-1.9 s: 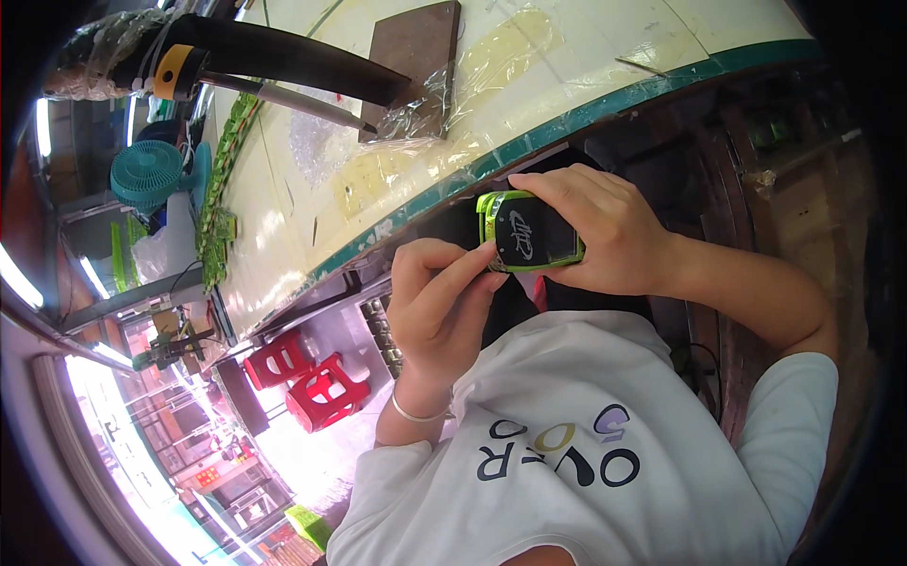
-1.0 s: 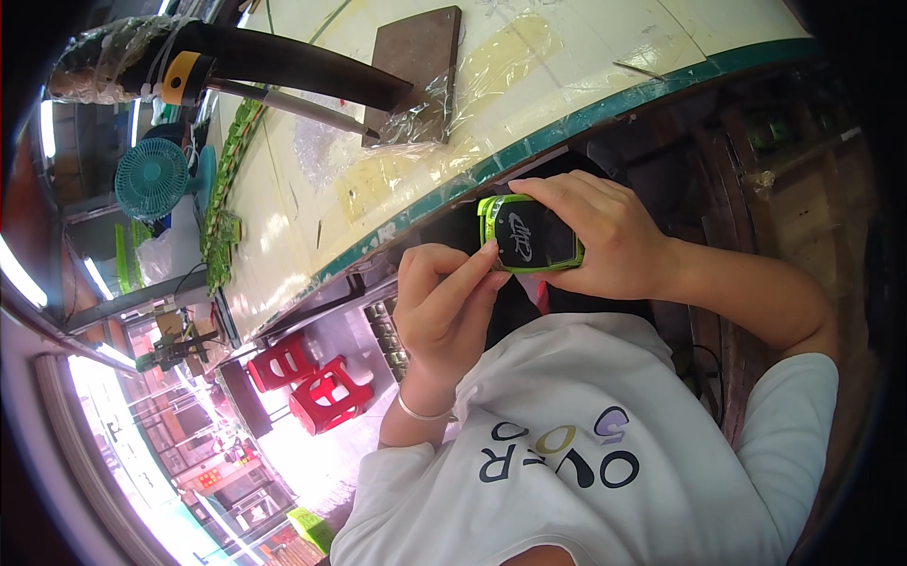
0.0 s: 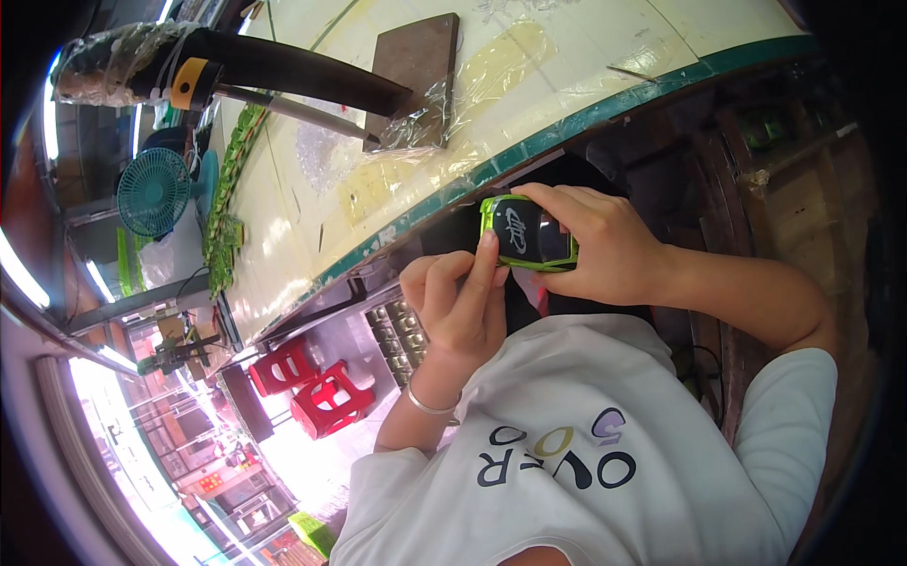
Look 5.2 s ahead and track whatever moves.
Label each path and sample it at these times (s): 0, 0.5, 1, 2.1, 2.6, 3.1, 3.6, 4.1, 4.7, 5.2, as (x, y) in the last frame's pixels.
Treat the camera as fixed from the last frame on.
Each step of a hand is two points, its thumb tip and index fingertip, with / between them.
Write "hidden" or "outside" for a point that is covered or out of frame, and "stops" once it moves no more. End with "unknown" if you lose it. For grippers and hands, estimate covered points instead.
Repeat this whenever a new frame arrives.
green toy car shell with black hood: (529, 233) (525, 245) (523, 238) (502, 285) stops
left hand: (499, 266)/(493, 235) (500, 277)/(478, 228) (472, 255)/(490, 217) (435, 266)/(461, 255) (443, 271)/(472, 261) unknown
right hand: (542, 270)/(523, 194) (541, 268)/(518, 197) (538, 270)/(521, 192) outside outside outside outside outside outside (677, 4)/(689, 10)

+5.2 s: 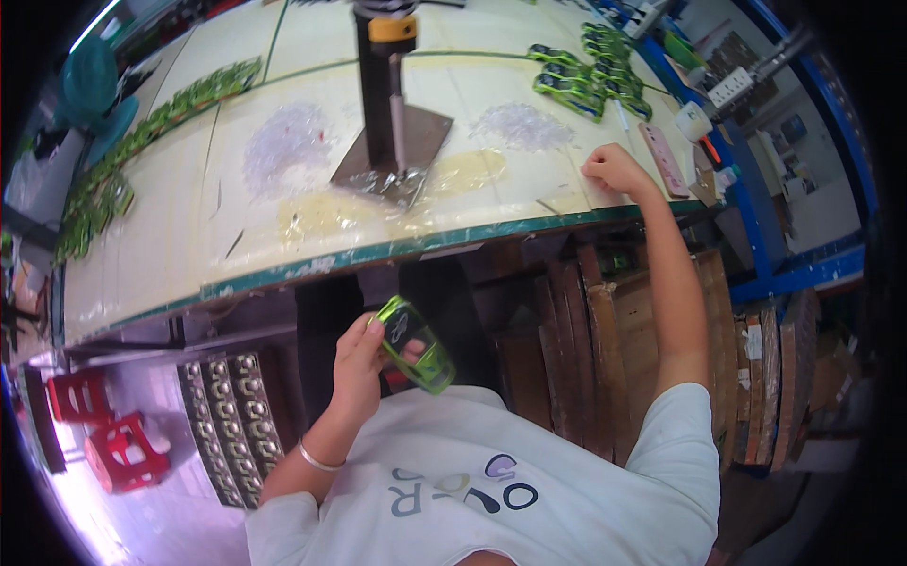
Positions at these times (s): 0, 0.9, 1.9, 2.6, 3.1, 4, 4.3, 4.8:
green toy car shell with black hood: (412, 344) (443, 341) (443, 343) (434, 341) (430, 317) (433, 338) (449, 301) (433, 235)
left hand: (377, 318)/(401, 320) (431, 339)/(445, 333) (435, 345)/(443, 339) (428, 327)/(439, 330) (414, 299)/(429, 298) (430, 338)/(418, 268) (438, 335)/(417, 241) (420, 247)/(405, 185)
right hand: (587, 172)/(592, 177) (473, 314)/(475, 309) (478, 325)/(480, 320) (469, 312)/(457, 297) (425, 347)/(428, 270) (445, 346)/(433, 270) (477, 262)/(433, 240) (475, 181)/(400, 188)

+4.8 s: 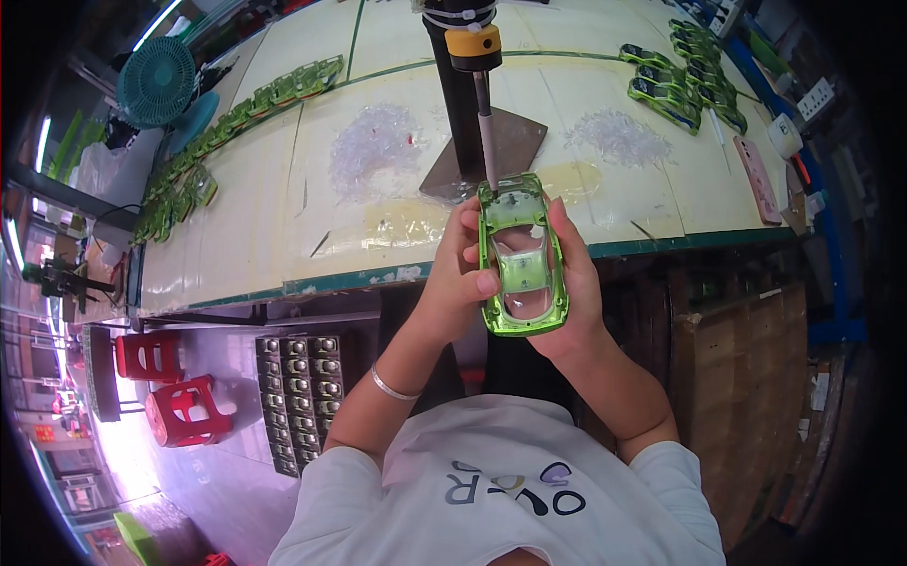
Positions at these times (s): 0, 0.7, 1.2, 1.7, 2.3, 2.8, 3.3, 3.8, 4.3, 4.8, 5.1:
green toy car shell with black hood: (520, 256) (540, 255) (551, 253) (550, 231) (557, 229) (553, 230) (639, 214) (669, 119) (650, 42) (644, 35) (644, 35)
group of green toy car shells: (660, 85) (660, 85) (660, 85) (660, 85) (660, 85) (660, 85) (660, 85) (660, 85) (646, 18) (634, 14) (634, 14)
left hand: (503, 276)/(495, 198) (521, 272)/(500, 198) (545, 285)/(500, 194) (538, 349)/(469, 212) (542, 363)/(471, 206) (537, 371)/(468, 212) (392, 264)/(382, 232) (321, 236)/(322, 231) (322, 240)/(325, 244) (329, 224)/(330, 225) (329, 222)/(331, 225)
right hand: (566, 201)/(488, 203) (590, 199)/(498, 201) (599, 207)/(525, 191) (573, 185)/(521, 213) (583, 178)/(522, 205) (579, 183)/(519, 200) (675, 178)/(626, 177) (674, 141)/(665, 111) (646, 62)/(651, 32) unknown

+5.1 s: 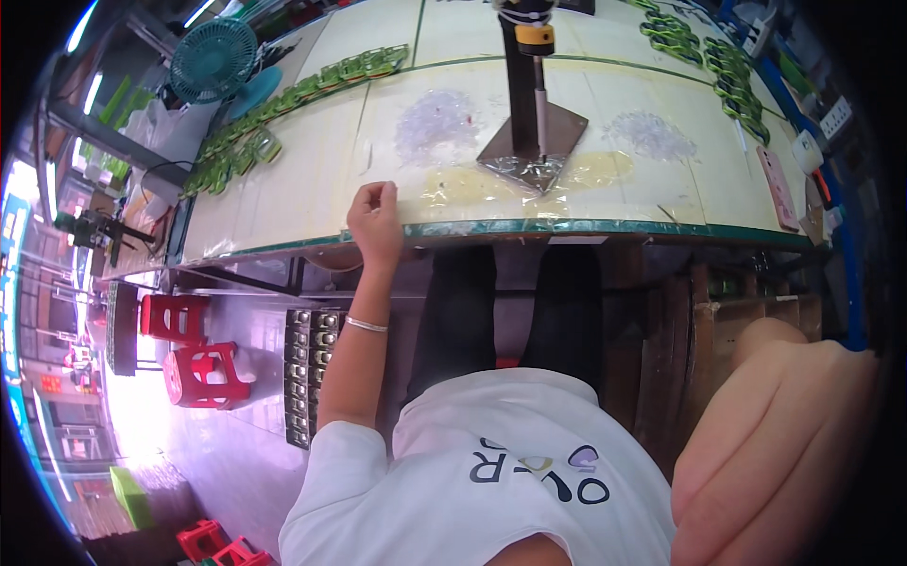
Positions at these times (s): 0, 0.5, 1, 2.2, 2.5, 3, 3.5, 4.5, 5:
green toy car shell with black hood: (264, 144) (264, 144) (258, 147) (373, 137) stops
bunch of green toy car shells: (211, 173) (211, 173) (211, 173) (211, 173) (218, 177) (225, 179) (243, 177) (302, 141) (296, 141)
left hand: (390, 185)/(390, 189) (390, 181)/(394, 184) (278, 141)/(268, 143) (270, 110)/(256, 114) (213, 171)/(187, 175) (224, 163)/(204, 157) (247, 166)/(225, 165) (341, 105)/(319, 103) (284, 170)/(256, 161)
right hand: outside/(748, 547) outside/(676, 559) (462, 562)/(541, 511) (265, 428)/(319, 378) (202, 350)/(248, 304) (288, 257)/(313, 254) (290, 254)/(311, 258) (316, 265)/(335, 260) (582, 286)/(587, 271)

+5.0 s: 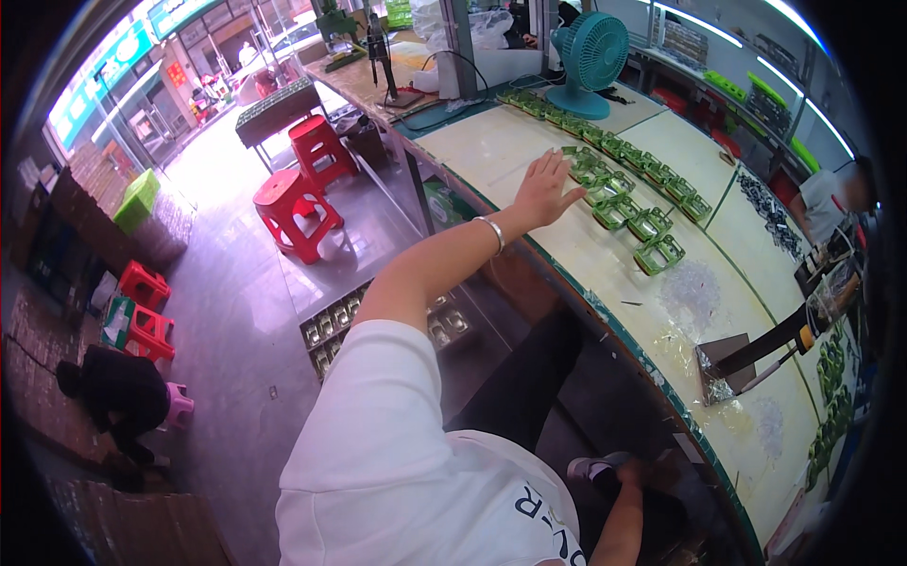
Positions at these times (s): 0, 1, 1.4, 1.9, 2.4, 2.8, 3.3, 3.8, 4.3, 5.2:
green toy car shell with black hood: (658, 255) (658, 255) (658, 255) (657, 241) (625, 423) (627, 463) (643, 483) (654, 480) (649, 479) (647, 489)
left hand: (578, 195)/(561, 161) (565, 214)/(539, 193) (565, 234)/(556, 204) (643, 266)/(647, 255) (587, 465)/(600, 452) (672, 328)/(671, 325) (673, 315)/(673, 313) (657, 409)/(662, 404) (656, 448)/(673, 441) (643, 474)/(662, 464)
right hand: (623, 469)/(634, 462) (672, 475)/(683, 472) (678, 465)/(677, 466) (636, 502)/(643, 499) (636, 428)/(617, 394) (635, 473)/(623, 432) (649, 493)/(640, 455) (630, 498)/(662, 455) (627, 494)/(672, 459) (630, 494)/(665, 465)

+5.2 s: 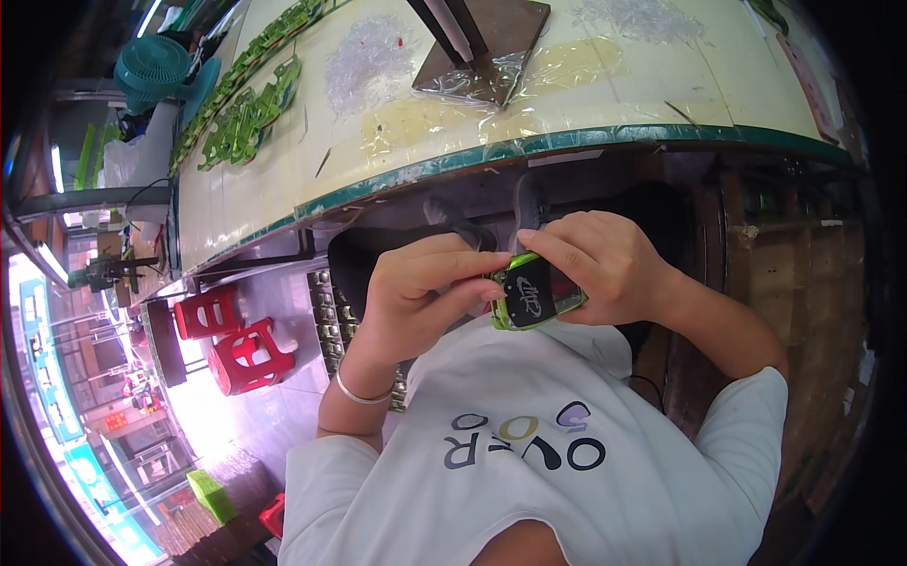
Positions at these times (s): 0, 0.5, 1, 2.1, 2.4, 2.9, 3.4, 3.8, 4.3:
green toy car shell with black hood: (539, 290) (538, 293) (532, 297) (538, 257) (545, 232) (544, 232) (548, 222) stops
left hand: (498, 293)/(508, 256) (497, 295)/(506, 259) (503, 285)/(505, 271) (378, 94)/(375, 96) (370, 112)/(363, 116) (368, 121)/(368, 111) (386, 143)/(389, 125) (489, 252)/(489, 210) (512, 254)/(513, 219)
right hand: (556, 288)/(531, 237) (551, 296)/(530, 239) (554, 293)/(525, 253) (547, 283)/(531, 215) (550, 274)/(538, 195) (550, 274)/(538, 195) (549, 267)/(544, 185) (545, 263)/(549, 178) (553, 264)/(550, 181)

